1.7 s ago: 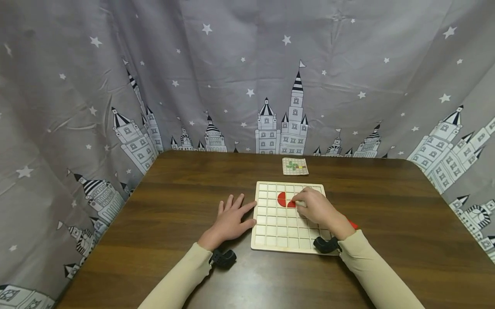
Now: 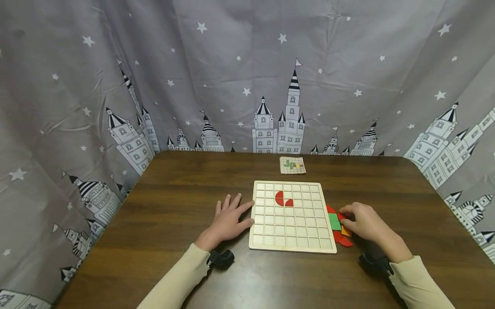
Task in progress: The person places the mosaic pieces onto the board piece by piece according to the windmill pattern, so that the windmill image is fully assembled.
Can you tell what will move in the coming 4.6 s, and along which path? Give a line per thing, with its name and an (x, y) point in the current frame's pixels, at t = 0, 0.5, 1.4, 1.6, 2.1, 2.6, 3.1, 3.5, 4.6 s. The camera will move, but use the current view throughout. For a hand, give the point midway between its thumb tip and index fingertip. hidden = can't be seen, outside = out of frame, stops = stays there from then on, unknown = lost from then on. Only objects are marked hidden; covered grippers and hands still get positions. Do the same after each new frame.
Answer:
red quarter-circle mosaic piece: (341, 216) (343, 212) hidden hidden (342, 208) (344, 209) (343, 207) (344, 208) (304, 201)
right hand: (330, 218) (334, 211) (332, 210) (332, 211) (332, 208) (332, 209) (331, 208) (332, 209) (292, 201)

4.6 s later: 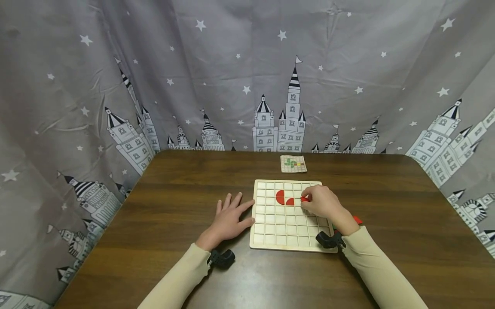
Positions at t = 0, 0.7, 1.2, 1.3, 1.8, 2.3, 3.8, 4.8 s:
red quarter-circle mosaic piece: (358, 221) (358, 221) (358, 221) (358, 221) hidden hidden (344, 213) (280, 206)
right hand: (293, 200) (287, 201) (290, 200) (290, 201) (313, 199) (337, 211) (333, 213) (270, 208)

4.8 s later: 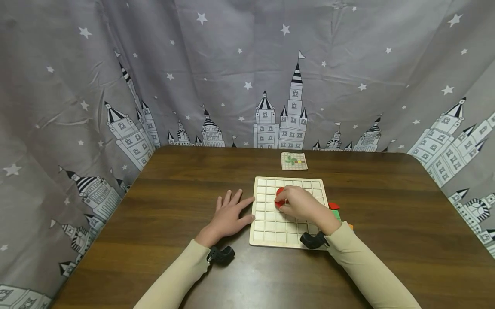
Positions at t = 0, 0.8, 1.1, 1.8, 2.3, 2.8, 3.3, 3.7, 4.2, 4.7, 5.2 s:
right hand: (269, 206) (262, 208) (261, 207) (260, 206) (260, 206) (277, 200) (312, 196) (321, 200) (320, 200) (324, 195) (321, 199)

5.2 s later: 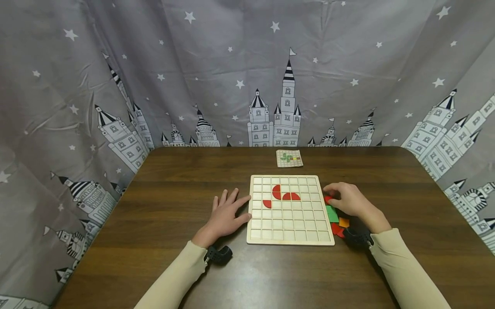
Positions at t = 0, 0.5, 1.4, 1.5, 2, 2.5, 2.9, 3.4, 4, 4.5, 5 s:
red quarter-circle mosaic piece: (328, 199) (328, 198) (328, 194) (326, 194) (304, 194) (280, 201) (276, 204) stops
right hand: (316, 196) (317, 197) (316, 195) (314, 194) (291, 194) (268, 203) (265, 205) (265, 204) (266, 202) (284, 196) (312, 200)

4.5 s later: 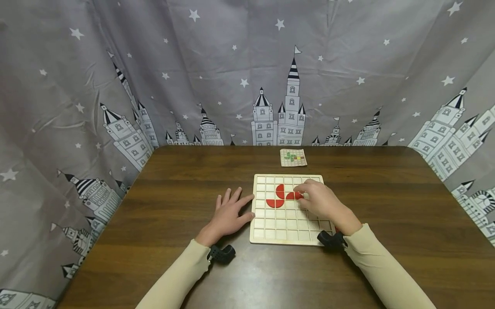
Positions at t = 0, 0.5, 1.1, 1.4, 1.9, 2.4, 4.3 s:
right hand: (288, 196) (316, 200) (332, 215) (337, 231) (338, 238) (342, 231) (333, 234)

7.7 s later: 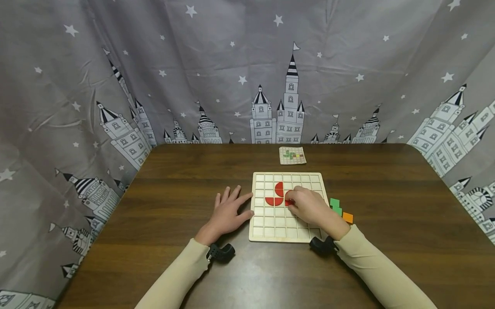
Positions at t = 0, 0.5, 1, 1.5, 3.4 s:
right hand: (278, 204) (278, 204) (281, 203) (307, 202) (329, 226)

